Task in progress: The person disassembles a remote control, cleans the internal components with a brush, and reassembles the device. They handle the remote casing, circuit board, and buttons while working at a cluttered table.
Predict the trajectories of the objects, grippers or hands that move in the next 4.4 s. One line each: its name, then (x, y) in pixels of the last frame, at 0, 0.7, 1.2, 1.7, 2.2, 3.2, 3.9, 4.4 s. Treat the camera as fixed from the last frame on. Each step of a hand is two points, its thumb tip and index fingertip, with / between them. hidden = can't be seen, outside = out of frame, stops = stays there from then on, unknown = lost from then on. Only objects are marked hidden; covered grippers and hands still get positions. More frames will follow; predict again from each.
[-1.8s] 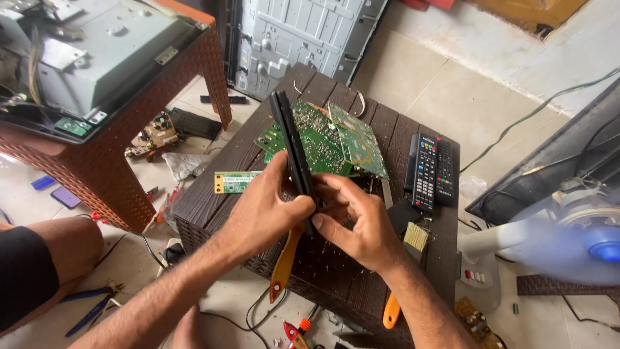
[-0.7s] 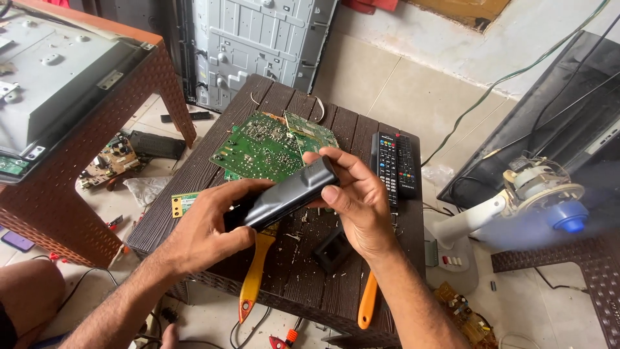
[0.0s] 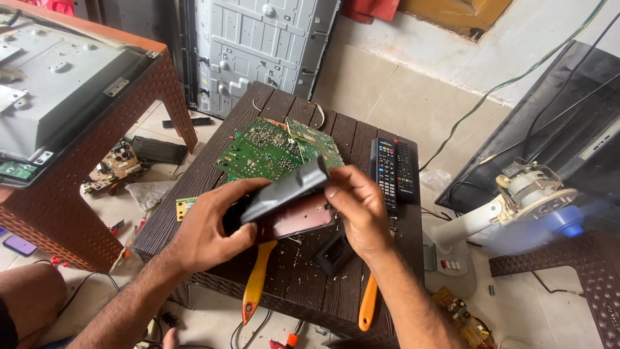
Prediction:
black remote front casing with keypad: (289, 223) (302, 216) (335, 214) (325, 211) (316, 213) (303, 197) (310, 209) (302, 222)
black remote back cover: (279, 195) (243, 158) (279, 185) hidden hidden (301, 221) stops
long red and green remote circuit board: (295, 216) (301, 212) (337, 211) (327, 207) (318, 209) (303, 193) (312, 204) (306, 210)
left hand: (254, 230)/(274, 180) (235, 198)/(243, 159) (266, 222)/(266, 171) (266, 220)/(270, 192) (269, 247)/(296, 206) (246, 206)/(258, 171) (265, 226)/(276, 200) (267, 231)/(282, 209)
right hand: (332, 190)/(327, 179) (343, 175)/(344, 159) (366, 168)/(371, 152) (363, 166)/(369, 151) (353, 167)/(358, 154) (360, 166)/(349, 151) (362, 164)/(350, 152) (348, 167)/(333, 162)

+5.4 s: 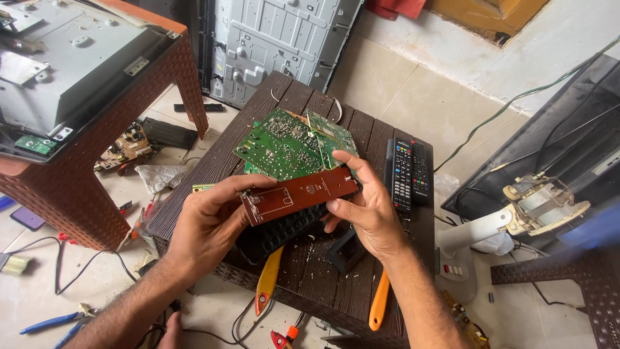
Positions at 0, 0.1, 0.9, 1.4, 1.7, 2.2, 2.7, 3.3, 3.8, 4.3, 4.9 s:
black remote front casing with keypad: (294, 223) (295, 228) (320, 217) (318, 207) (326, 198) (304, 170) (301, 177) (311, 191) (306, 180) stops
long red and green remote circuit board: (298, 195) (302, 201) (246, 186) (223, 180) stops
orange-handled paintbrush: (383, 286) (383, 286) (383, 286) (383, 286) (383, 286) (383, 286) (383, 286) (388, 296) (419, 272) (300, 290) (284, 296)
left hand: (258, 201)/(272, 184) (254, 206)/(271, 191) (203, 169)/(211, 195) (298, 242)/(292, 200) (309, 241)/(323, 194) (285, 200)/(304, 171) (283, 208)/(299, 178) (289, 200)/(314, 190) (281, 192)/(300, 215) (281, 192)/(291, 224) (278, 188)/(303, 208)
right hand: (331, 205)/(336, 154) (331, 205)/(334, 154) (343, 193)/(346, 151) (345, 186)/(352, 153) (351, 183)/(355, 151) (388, 165)/(360, 150) (362, 176)/(354, 168) (373, 326)/(380, 310) (414, 315)/(424, 282) (331, 307)/(321, 282) (303, 309)/(293, 285)

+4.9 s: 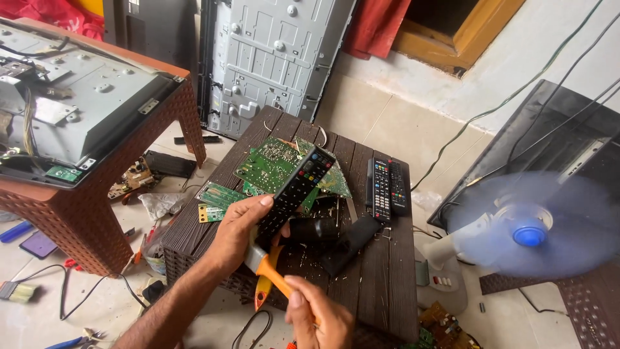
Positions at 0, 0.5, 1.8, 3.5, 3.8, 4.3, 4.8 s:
black remote front casing with keypad: (294, 194) (294, 199) (299, 194) (278, 186) (270, 193) (265, 194) (270, 201)
orange-handled paintbrush: (281, 282) (324, 235) (277, 284) (322, 297) (328, 257) (255, 295) (287, 237)
left hand: (273, 199)/(295, 216) (276, 203)/(287, 231) (273, 203)/(285, 222) (281, 206)/(287, 205) (273, 201)/(285, 189) (234, 183)/(285, 200) (227, 188)/(286, 196)
right hand: (297, 298)/(288, 280) (338, 269)/(336, 244) (301, 310)/(295, 284) (357, 322)/(348, 298) (371, 280)/(373, 242) (318, 276)/(303, 266) (343, 241)/(337, 219)

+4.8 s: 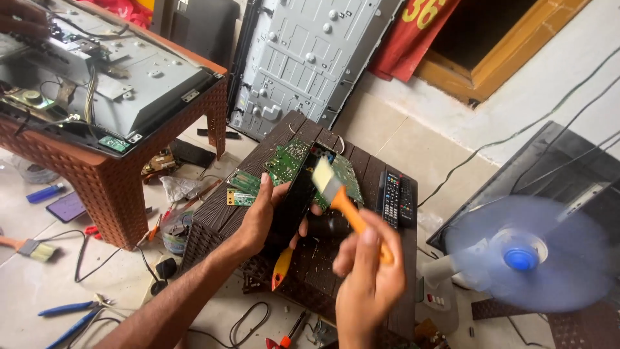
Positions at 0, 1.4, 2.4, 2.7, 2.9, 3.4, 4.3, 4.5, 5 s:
orange-handled paintbrush: (349, 210) (300, 256) (350, 212) (340, 233) (320, 234) (332, 238) (329, 248) (293, 294) (299, 264)
left hand: (268, 176)/(314, 192) (271, 176)/(311, 197) (277, 179)/(313, 220) (279, 179)/(309, 216) (277, 181)/(313, 203) (274, 181)/(313, 214) (270, 177)/(313, 199) (269, 178)/(309, 203) (278, 181)/(291, 195)
right hand: (370, 234)/(364, 215) (311, 271)/(302, 261) (359, 240)/(350, 216) (343, 247)/(335, 228) (317, 254)/(307, 231) (342, 265)/(332, 245) (349, 275)/(339, 255) (307, 299)/(295, 290) (319, 287)/(312, 271)

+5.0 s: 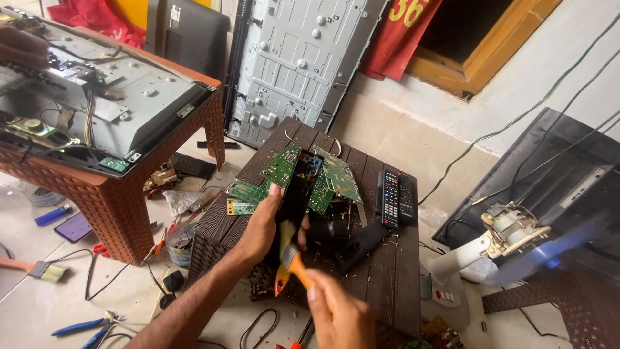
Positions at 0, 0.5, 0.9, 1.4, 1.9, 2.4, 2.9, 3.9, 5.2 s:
orange-handled paintbrush: (298, 269) (325, 257) (293, 287) (330, 251) (314, 267) (294, 287) (307, 254) (323, 196) (355, 299)
left hand: (272, 188)/(288, 201) (269, 184)/(299, 198) (269, 184)/(304, 226) (263, 186)/(304, 211) (260, 180)/(301, 216) (257, 186)/(300, 204) (256, 185)/(301, 207) (260, 188)/(300, 208) (275, 184)/(303, 205)
right hand: (319, 290)/(311, 275) (335, 286)/(328, 266) (313, 293)/(307, 274) (345, 265)/(343, 249) unknown

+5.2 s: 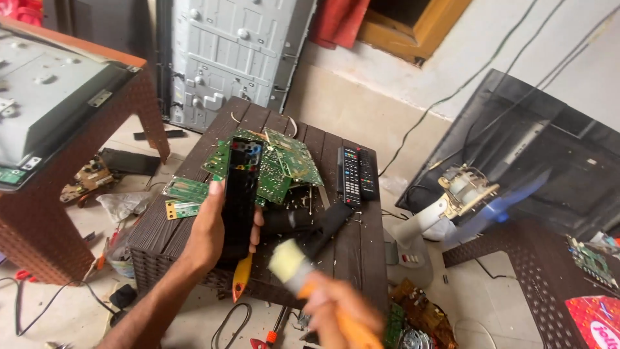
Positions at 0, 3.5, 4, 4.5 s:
black remote front casing with keypad: (239, 199) (382, 132) (380, 99) (352, 88)
orange-handled paintbrush: (318, 296) hidden (332, 241) (332, 241)
left hand: (215, 183)/(253, 201) (336, 98)/(375, 124) (362, 58)/(407, 81) (344, 55)/(373, 93)
right hand: (310, 288)/(314, 276) outside unknown

